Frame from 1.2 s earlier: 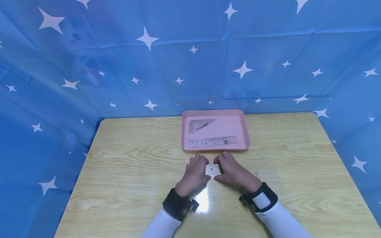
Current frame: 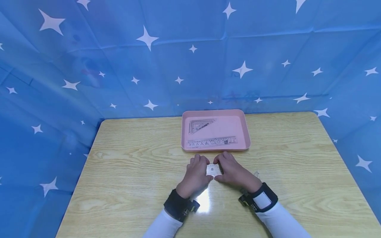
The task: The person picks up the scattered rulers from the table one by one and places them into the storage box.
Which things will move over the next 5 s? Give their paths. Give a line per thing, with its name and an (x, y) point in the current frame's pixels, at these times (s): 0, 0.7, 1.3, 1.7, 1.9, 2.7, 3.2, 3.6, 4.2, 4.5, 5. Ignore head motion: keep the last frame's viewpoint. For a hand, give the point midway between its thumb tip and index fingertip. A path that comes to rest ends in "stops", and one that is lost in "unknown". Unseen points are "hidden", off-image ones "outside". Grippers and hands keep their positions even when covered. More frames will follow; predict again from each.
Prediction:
clear semicircular protractor: (213, 170) (212, 171) (212, 169) (212, 166) (212, 163) (207, 146) (205, 132) (205, 126) (209, 126) (210, 128) (211, 131)
left hand: (210, 170) (209, 169) (207, 164) (208, 161) (209, 162) (202, 149) (199, 134) (199, 126) (203, 127) (203, 128) (206, 130)
right hand: (214, 171) (214, 171) (213, 170) (211, 166) (211, 164) (210, 148) (211, 133) (210, 126) (214, 127) (215, 129) (217, 130)

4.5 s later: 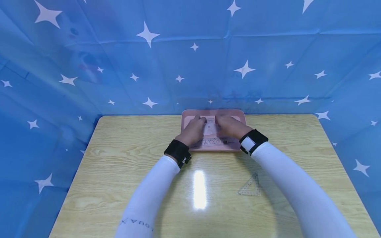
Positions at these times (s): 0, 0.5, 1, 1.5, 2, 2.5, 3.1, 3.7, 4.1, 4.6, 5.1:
clear triangular set square: (252, 187) (252, 187) (252, 187) (252, 187) (252, 187) (252, 187) (252, 187) (252, 187) (243, 193) (239, 183) (236, 174)
left hand: (203, 127) (205, 129) (206, 129) (205, 127) (206, 126) (208, 129) (207, 138) (203, 155) (206, 163) (204, 170) (201, 173)
right hand: (215, 129) (216, 130) (218, 132) (222, 128) (232, 124) (231, 136) (240, 162) (245, 168) (249, 179) (242, 178) (224, 178)

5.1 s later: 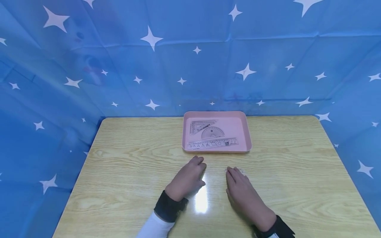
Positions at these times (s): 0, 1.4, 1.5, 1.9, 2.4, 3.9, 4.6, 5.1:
clear triangular set square: (239, 172) (223, 171) (221, 171) (217, 171) stops
right hand: (226, 179) (228, 172) (227, 172) (222, 168) (219, 167) (220, 169) (221, 171) (216, 167)

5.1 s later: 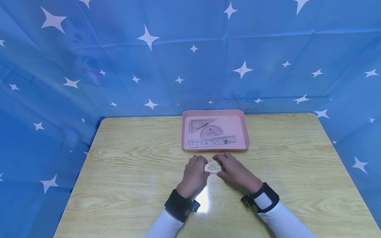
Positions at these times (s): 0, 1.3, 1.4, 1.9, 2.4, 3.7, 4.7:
clear triangular set square: (213, 167) (212, 168) (212, 169) (212, 167) (211, 159) (206, 132) (201, 121)
left hand: (207, 167) (206, 166) (206, 165) (207, 163) (207, 158) (202, 133) (196, 121)
right hand: (214, 165) (217, 168) (217, 168) (217, 167) (215, 160) (212, 133) (206, 121)

